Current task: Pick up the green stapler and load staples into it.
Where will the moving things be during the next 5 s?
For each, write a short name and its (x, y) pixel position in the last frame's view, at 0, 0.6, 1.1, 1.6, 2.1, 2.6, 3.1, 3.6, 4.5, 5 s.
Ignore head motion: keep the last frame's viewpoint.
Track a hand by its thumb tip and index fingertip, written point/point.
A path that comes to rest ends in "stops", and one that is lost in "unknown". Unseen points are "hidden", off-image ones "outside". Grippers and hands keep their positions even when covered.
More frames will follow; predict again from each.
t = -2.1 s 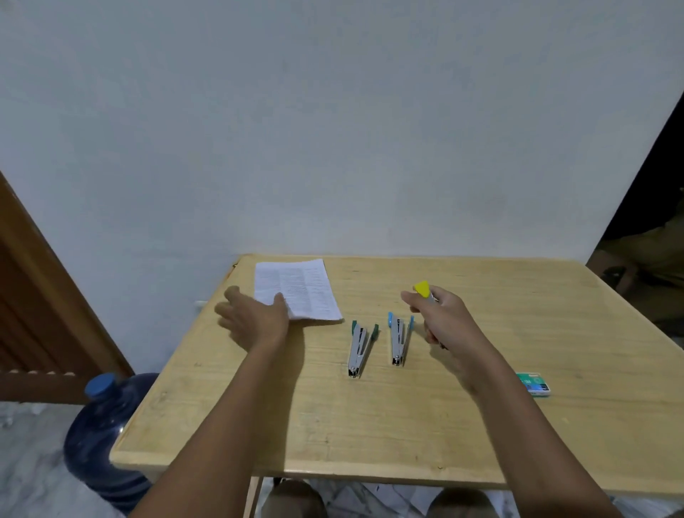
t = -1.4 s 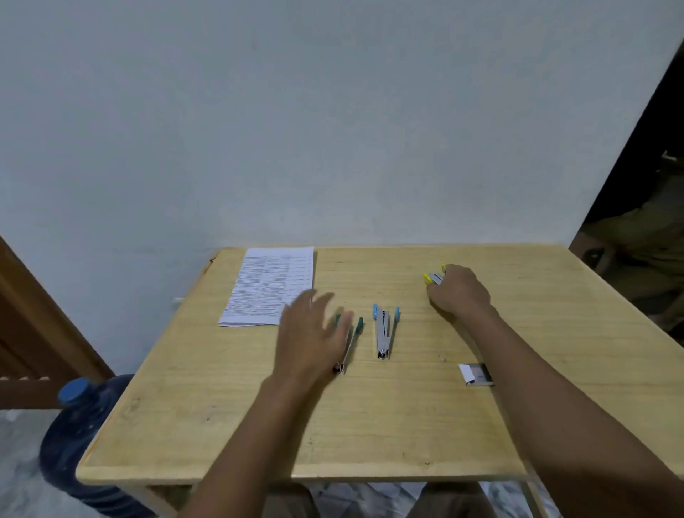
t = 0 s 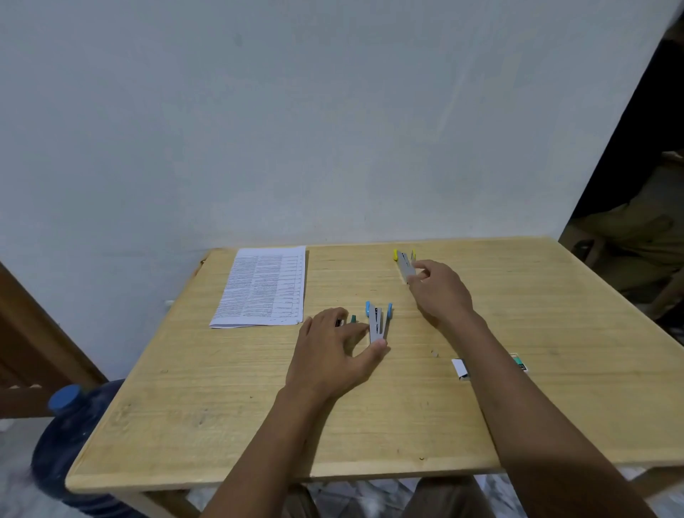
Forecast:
blue stapler: (376, 323) (374, 322) (386, 302) (400, 328) (374, 350) (365, 349) (348, 342) (390, 312) (371, 369) (375, 371)
left hand: (385, 338)/(373, 326) (387, 347)/(373, 313) (386, 313)/(390, 303) (381, 327)/(379, 323) (373, 305)/(390, 333) (367, 297)/(392, 313) (341, 290)/(356, 311) (388, 311)/(382, 327) (385, 332)/(402, 344) (390, 333)/(407, 338)
right hand: (409, 274)/(410, 264) (381, 303)/(384, 320) (391, 296)/(389, 291) (431, 282)/(425, 285) (385, 297)/(376, 284) (373, 310)/(368, 306) (365, 347)/(360, 340) (377, 314)/(357, 305) (425, 323)/(416, 322) (473, 372)/(465, 368)

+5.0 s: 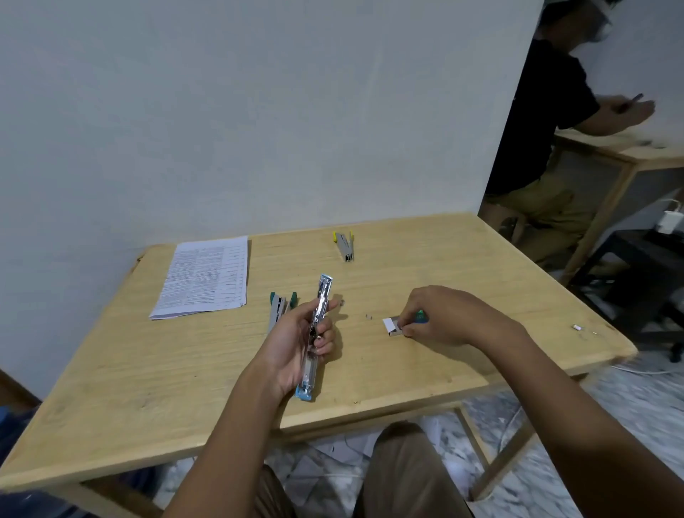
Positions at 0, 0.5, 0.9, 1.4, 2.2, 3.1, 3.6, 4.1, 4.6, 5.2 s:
blue stapler: (314, 336) (315, 339) (316, 339) (310, 334) (310, 335) (312, 336) (313, 335) (312, 336) (312, 337) (323, 301)
left hand: (326, 301)/(342, 304) (327, 304)/(343, 307) (327, 303)/(345, 305) (322, 300)/(324, 315) (321, 300)/(331, 307) (322, 305)/(335, 309) (314, 305)/(331, 314) (318, 305)/(337, 309) (316, 304)/(337, 310) (319, 300)/(343, 305)
right hand: (401, 327)/(396, 326) (401, 306)/(399, 314) (351, 288)/(347, 284) (323, 297)/(320, 294) (319, 297)/(319, 295) (329, 295)/(322, 288) (325, 322)/(323, 310) (316, 302)/(315, 297) (311, 345)/(311, 332) (331, 287)/(323, 276)

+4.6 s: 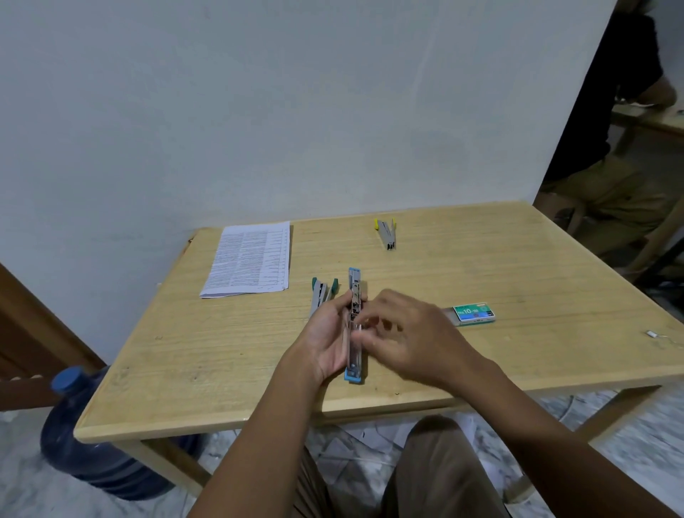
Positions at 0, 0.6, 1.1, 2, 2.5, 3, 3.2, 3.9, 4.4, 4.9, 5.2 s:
blue stapler: (354, 325) (366, 290) (374, 288) (362, 260) (357, 258) (345, 224) (334, 222) (324, 257) (345, 255) (342, 259) (330, 291)
printed papers: (249, 258) (249, 258) (249, 258) (249, 258) (251, 255) (243, 239) (254, 240) (245, 205) (263, 217) (255, 231) (227, 225)
left hand: (357, 292)/(380, 299) (362, 288)/(386, 295) (371, 290)/(400, 295) (242, 260)/(214, 267) (261, 270)/(216, 270) (231, 246)/(240, 237) (241, 255)/(252, 246) (253, 233)/(279, 241) (269, 243)/(283, 238) (281, 259)/(293, 259) (263, 250)/(277, 258)
right hand: (354, 333)/(354, 320) (376, 275)/(368, 264) (377, 247)/(365, 262) (341, 219)/(336, 243) (337, 219)/(333, 238) (314, 207)/(319, 227) (304, 213)/(309, 215) (287, 249)/(291, 250) (310, 246)/(309, 249) (311, 253)/(307, 259) (303, 261)/(303, 276)

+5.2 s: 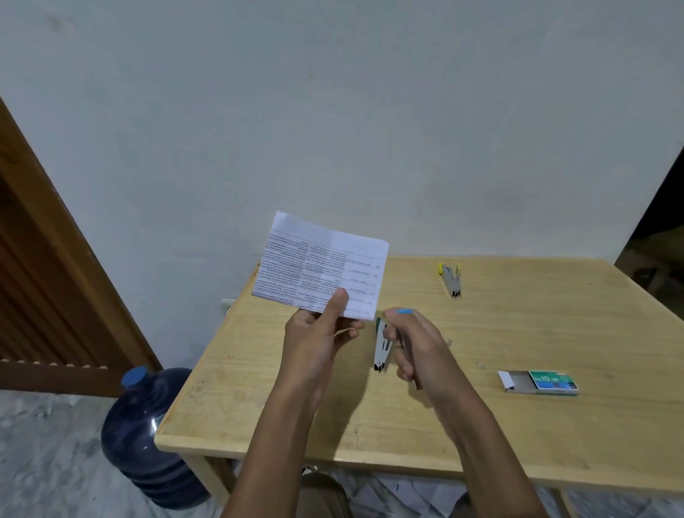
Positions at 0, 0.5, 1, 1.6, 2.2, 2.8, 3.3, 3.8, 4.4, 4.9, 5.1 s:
blue stapler: (407, 340) (422, 313) (420, 314) (390, 328) (386, 343) (386, 342) (414, 310) (410, 302) (411, 287) (408, 277) (409, 281)
printed papers: (322, 267) (343, 270) (336, 262) (320, 267) (337, 268) (341, 266) (345, 271) (311, 283) (306, 281) stops
left hand: (344, 290)/(353, 298) (351, 298)/(362, 301) (355, 306)/(359, 311) (348, 301)/(347, 295) (359, 305)/(360, 301) (359, 303)/(363, 304) (361, 308)/(363, 302) (300, 295)/(297, 293) (325, 304)/(316, 304) stops
right hand: (384, 307)/(380, 320) (386, 301)/(384, 307) (388, 298)/(383, 306) (364, 313)/(367, 327) (374, 299)/(369, 329) (378, 301)/(368, 320) (381, 296)/(379, 306) (387, 296)/(385, 308) (411, 296)/(421, 298) (403, 280)/(418, 281) (412, 296)/(415, 293)

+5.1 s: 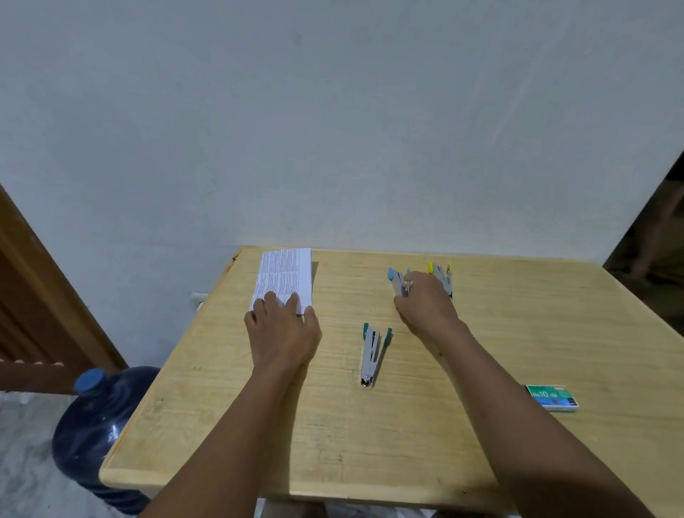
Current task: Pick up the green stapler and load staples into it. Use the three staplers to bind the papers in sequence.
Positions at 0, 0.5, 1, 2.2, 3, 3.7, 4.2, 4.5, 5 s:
green stapler: (372, 355) (372, 355) (372, 355) (403, 352) (387, 387) (377, 383) (373, 380) (369, 375) (375, 379)
left hand: (305, 307)/(295, 300) (305, 307)/(296, 300) (306, 307)/(295, 300) (384, 332)/(393, 346) (399, 335)/(421, 376) (385, 329)/(408, 358) (380, 326)/(404, 351) (372, 320)/(391, 350) (386, 327)/(413, 340)
right hand: (401, 297)/(404, 295) (395, 280)/(406, 279) (397, 278)/(412, 282) (430, 315)/(424, 326) (406, 322)/(400, 306) (388, 338)/(387, 337) (388, 355)/(385, 344) (375, 377)/(377, 346) (391, 331)/(381, 301)

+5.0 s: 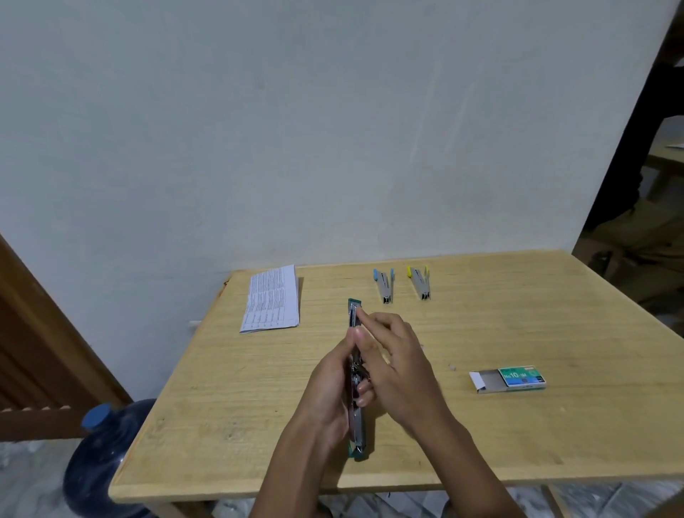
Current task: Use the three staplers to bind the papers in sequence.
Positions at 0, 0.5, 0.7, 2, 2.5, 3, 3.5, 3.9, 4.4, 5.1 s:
green stapler: (355, 376) (353, 379) (353, 374) (372, 374) stops
green staple box: (510, 378) (510, 378) (510, 378) (510, 378) (519, 389) (519, 381) (511, 394) stops
left hand: (360, 327)/(387, 337) (359, 334)/(380, 346) (360, 332)/(373, 347) (381, 337)/(391, 350) (384, 341)/(394, 352) (382, 342)/(393, 354) (382, 342)/(393, 354) (383, 342)/(394, 354) (383, 342)/(393, 354) (380, 340)/(384, 369)
right hand: (361, 329)/(353, 304) (363, 339)/(347, 333) (405, 318)/(375, 315) (453, 318)/(439, 322) (507, 390)/(501, 364) (504, 371)/(486, 347) (469, 369)/(472, 371) (456, 367)/(468, 377) (476, 346)/(477, 350) (390, 339)/(390, 336)

